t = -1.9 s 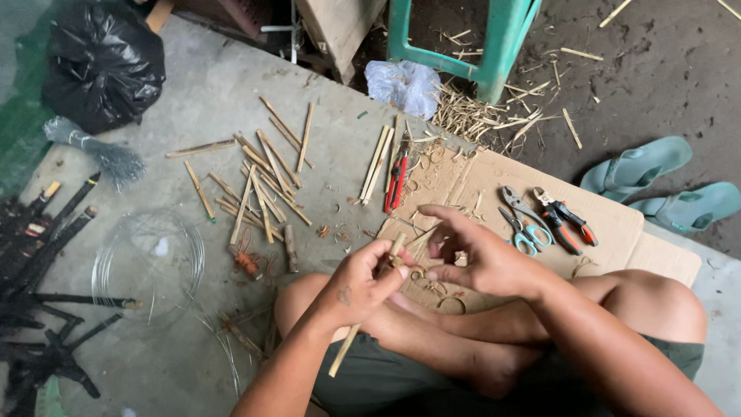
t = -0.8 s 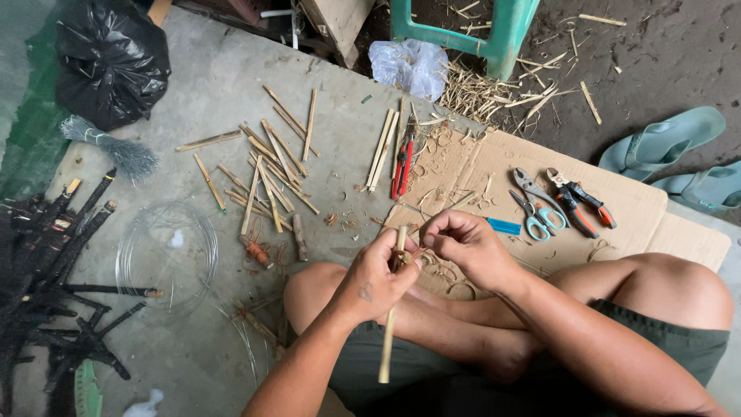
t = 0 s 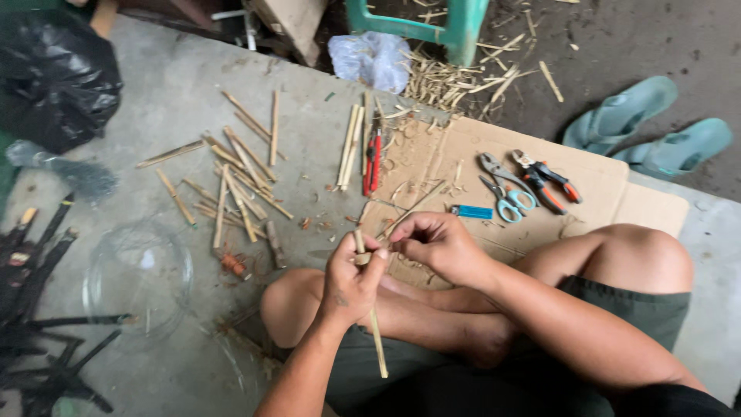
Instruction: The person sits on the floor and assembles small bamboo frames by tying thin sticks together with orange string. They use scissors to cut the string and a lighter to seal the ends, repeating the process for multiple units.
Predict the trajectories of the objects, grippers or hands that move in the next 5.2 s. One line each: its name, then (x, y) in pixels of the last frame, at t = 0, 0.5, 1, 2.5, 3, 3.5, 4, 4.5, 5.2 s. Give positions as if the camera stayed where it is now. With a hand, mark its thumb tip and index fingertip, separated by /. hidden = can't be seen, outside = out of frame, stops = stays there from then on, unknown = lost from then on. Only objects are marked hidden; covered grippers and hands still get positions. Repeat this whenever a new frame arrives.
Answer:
tied pair of bamboo sticks: (370, 301) (372, 288) (358, 277) (361, 275) (379, 286) (392, 246) (412, 247) stops
light blue handled scissors: (507, 199) (507, 199) (498, 198) (500, 172) (524, 185) stops
blue lighter: (472, 211) (472, 211) (472, 211) (472, 211) (467, 217) (458, 220) (470, 233) stops
left hand: (384, 250)/(378, 249) (393, 248)/(386, 250) (380, 234)/(372, 236) (385, 230)/(384, 228) (409, 253)/(406, 253) (412, 230)/(403, 227) (432, 234)/(424, 230) stops
right hand: (401, 246)/(396, 242) (422, 238)/(414, 229) (519, 210)/(517, 206) (502, 184)/(503, 178) (467, 222)/(468, 204) (439, 225)/(431, 218) (456, 217)/(440, 238) (451, 217)/(438, 236) (449, 217)/(438, 239)

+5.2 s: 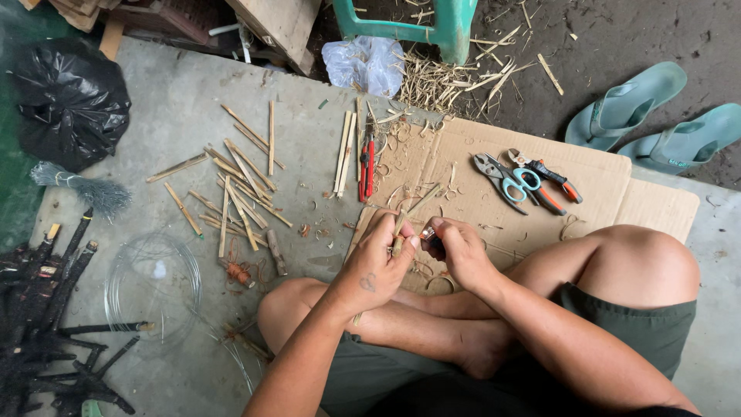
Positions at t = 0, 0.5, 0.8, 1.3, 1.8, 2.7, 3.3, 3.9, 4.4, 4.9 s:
tied pair of bamboo sticks: (393, 253) (392, 254) (391, 253) (372, 262) (397, 235) (403, 236) stops
blue lighter: (432, 240) (433, 241) (440, 236) (451, 243) (452, 231) (434, 242) stops
left hand: (414, 238)/(406, 234) (414, 237)/(405, 235) (413, 242)/(404, 238) (392, 258)/(398, 249) (382, 244)/(388, 238) (391, 243)/(391, 249) (392, 244)/(394, 246) (394, 246)/(398, 245) (391, 243)/(393, 243) (392, 242)/(395, 234)
right hand: (439, 222)/(430, 244) (439, 224)/(427, 245) (451, 218)/(433, 239) (426, 256)/(427, 246) (456, 225)/(441, 235) (445, 227)/(433, 248) (444, 226)/(432, 248) (445, 221)/(434, 245) (445, 227)/(432, 249) (442, 229)/(431, 250)

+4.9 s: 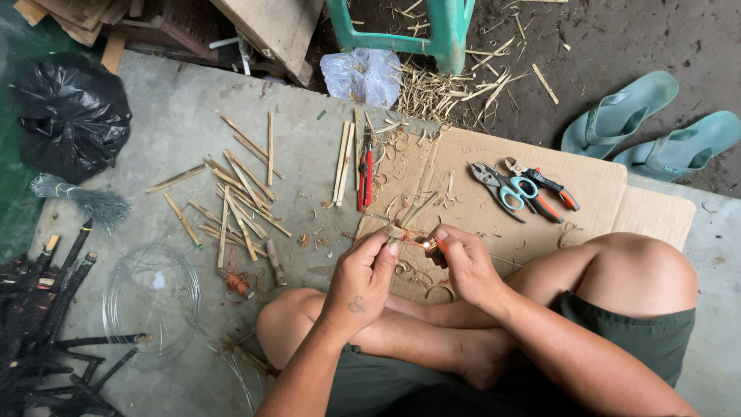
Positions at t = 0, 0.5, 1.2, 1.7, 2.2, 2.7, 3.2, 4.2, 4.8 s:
tied pair of bamboo sticks: (406, 236) (408, 237) (408, 236) (409, 236) (412, 234) (420, 254) (384, 273) (390, 202) (375, 207)
blue lighter: (434, 248) (438, 243) (432, 250) (433, 246) (445, 242) (508, 196) (486, 209) hidden (446, 225)
left hand: (394, 245)/(397, 237) (396, 246)/(399, 239) (396, 245)/(400, 237) (397, 244)/(402, 237) (395, 243)/(397, 237) (393, 265)/(400, 273) (351, 287)/(368, 280) (375, 205)/(378, 208) (374, 203)/(380, 201)
right hand: (443, 231)/(432, 253) (448, 225)/(435, 247) (443, 235)/(431, 253) (444, 231)/(432, 249) (470, 231)/(443, 245) (522, 173)/(507, 194) (489, 213)/(503, 212) (424, 215)/(425, 221) (408, 214)/(411, 212)

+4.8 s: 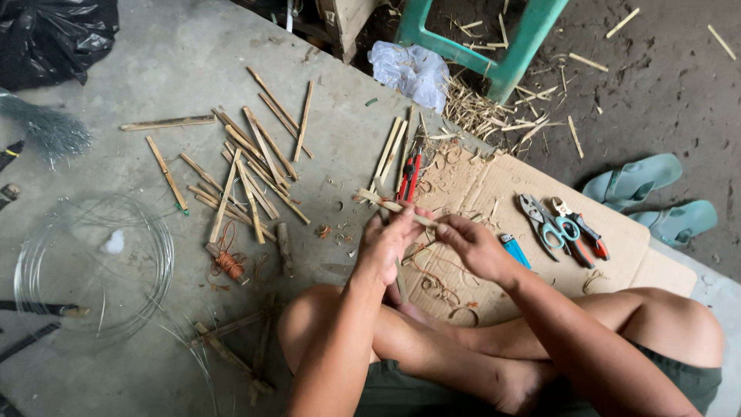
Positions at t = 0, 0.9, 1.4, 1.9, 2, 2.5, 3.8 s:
tied pair of bamboo sticks: (402, 213) (372, 204) (373, 199) (375, 195) (378, 192) (387, 201) (386, 198)
single bamboo stick: (426, 246) (448, 251) (530, 204) (564, 221) (512, 219) (427, 219) (423, 223)
left hand: (407, 209)/(411, 207) (366, 197)/(368, 198) (364, 191)/(368, 190) (369, 192)/(370, 186) (371, 189)/(373, 185) (378, 197)/(383, 192) (376, 198)/(381, 191)
right hand: (442, 229)/(436, 225) (480, 249)/(469, 237) (572, 231)/(556, 217) (559, 233)/(546, 237) (514, 246)/(502, 247) (424, 235)/(426, 233) (425, 240)/(424, 221)

